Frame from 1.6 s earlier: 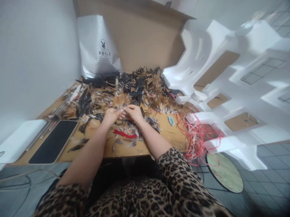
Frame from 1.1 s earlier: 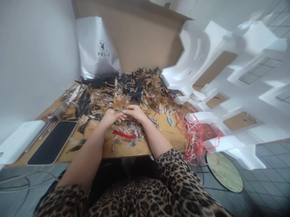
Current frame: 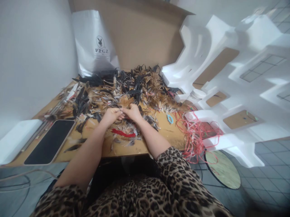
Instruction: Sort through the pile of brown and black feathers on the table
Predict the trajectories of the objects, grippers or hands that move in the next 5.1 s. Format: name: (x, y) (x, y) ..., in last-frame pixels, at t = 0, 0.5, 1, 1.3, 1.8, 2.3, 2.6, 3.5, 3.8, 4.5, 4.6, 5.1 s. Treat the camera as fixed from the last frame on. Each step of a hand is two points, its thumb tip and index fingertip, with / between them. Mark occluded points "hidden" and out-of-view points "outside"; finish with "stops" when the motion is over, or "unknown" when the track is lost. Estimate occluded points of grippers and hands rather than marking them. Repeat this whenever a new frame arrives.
bunch of brown feathers: (125, 103) (123, 101) (122, 101) (116, 98) (117, 99) (109, 95) (103, 94) (103, 94) (106, 94) (109, 95) stops
left hand: (125, 113)/(124, 114) (124, 110)/(124, 111) (123, 108)/(123, 109) (118, 105)/(119, 106) (120, 107)/(121, 107) (113, 102)/(114, 103) (110, 101)/(111, 101) (110, 101)/(111, 101) (111, 101)/(112, 102) (114, 103)/(115, 103) stops
right hand: (121, 109)/(123, 110) (122, 106)/(124, 108) (121, 105)/(123, 107) (119, 108)/(121, 104) (121, 109)/(121, 102) (127, 103)/(127, 100) (134, 105)/(133, 104) (132, 118)/(132, 117) (131, 114)/(130, 115) (129, 113)/(129, 114) (130, 113)/(130, 114) (128, 117)/(128, 118)

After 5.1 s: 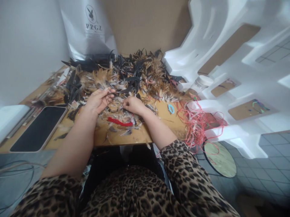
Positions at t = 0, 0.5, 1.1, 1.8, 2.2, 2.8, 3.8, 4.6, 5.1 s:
bunch of brown feathers: (104, 80) (110, 83) (116, 86) (115, 85) (115, 85) (115, 85) (111, 82) (114, 85) (115, 86)
short thin red string: (123, 107) (121, 95) (120, 96) (121, 94) (120, 95) (119, 95) (119, 95) (121, 93) (119, 97)
left hand: (109, 89)/(110, 89) (113, 93)/(114, 93) (118, 97)/(120, 96) (117, 95)/(118, 95) (117, 95)/(119, 94) (117, 95)/(118, 94) (115, 94)/(115, 93) (116, 95)/(116, 94) (118, 96)/(119, 95)
right hand: (125, 106)/(125, 107) (123, 95)/(126, 97) (121, 96)/(123, 96) (123, 94)/(125, 94) (122, 94)/(123, 96) (121, 96)/(122, 98) (124, 94)/(126, 97) (125, 91)/(124, 93) (120, 97)/(122, 99)

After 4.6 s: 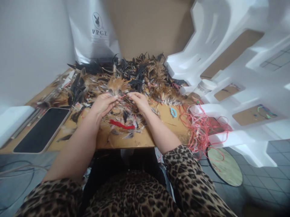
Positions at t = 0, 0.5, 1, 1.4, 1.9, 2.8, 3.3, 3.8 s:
bunch of brown feathers: (117, 87) (118, 88) (119, 89) (116, 86) (119, 88) (119, 91) (128, 107) (134, 96)
left hand: (119, 97)/(119, 97) (121, 98)/(122, 98) (121, 101)/(122, 100) (119, 98)/(119, 97) (120, 99)/(121, 98) (122, 100)/(121, 99) (128, 111)/(125, 112) (129, 105)/(127, 108)
right hand: (128, 94)/(127, 96) (123, 99)/(125, 102) (127, 95)/(128, 97) (134, 92)/(136, 94) (129, 99)/(130, 100) (132, 94)/(132, 96) (125, 100)/(124, 102) (131, 102)/(131, 103)

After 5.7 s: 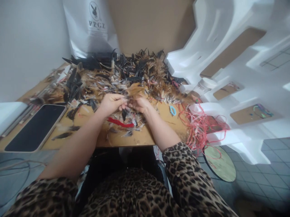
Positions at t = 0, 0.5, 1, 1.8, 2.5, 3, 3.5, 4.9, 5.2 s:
bunch of brown feathers: (134, 92) (121, 93) (131, 104) (125, 87) (128, 88) (126, 91) (124, 92) (126, 102) (126, 102)
left hand: (128, 101)/(127, 104) (121, 96)/(121, 97) (128, 106)/(128, 109) (124, 99)/(122, 99) (124, 103)/(123, 102) (123, 97)/(124, 98) (126, 100)/(125, 102) (126, 105)/(125, 105) (126, 106)/(125, 105)
right hand: (126, 95)/(129, 97) (123, 96)/(123, 98) (126, 99)/(128, 100) (123, 95)/(127, 97) (127, 95)/(129, 96) (125, 98)/(128, 99) (126, 100)/(127, 102) (127, 101)/(123, 99) (126, 104)/(123, 102)

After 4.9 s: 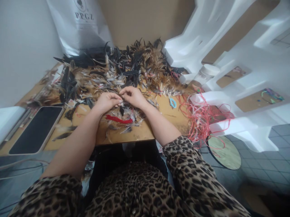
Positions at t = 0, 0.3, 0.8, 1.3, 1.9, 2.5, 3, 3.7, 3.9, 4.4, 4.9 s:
right hand: (124, 97)/(120, 95) (124, 100)/(120, 98) (124, 101)/(123, 101) (123, 103)/(122, 103) stops

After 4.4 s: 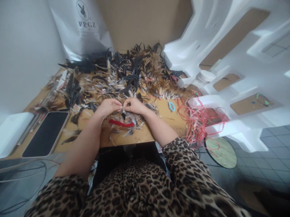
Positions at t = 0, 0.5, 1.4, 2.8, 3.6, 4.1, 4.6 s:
left hand: (124, 108)/(121, 106) (123, 108)/(121, 106) (120, 106)/(123, 106) (120, 103)/(122, 103) stops
right hand: (124, 109)/(124, 109) (125, 108)/(123, 108) (125, 107)/(123, 108) (124, 105)/(121, 102) stops

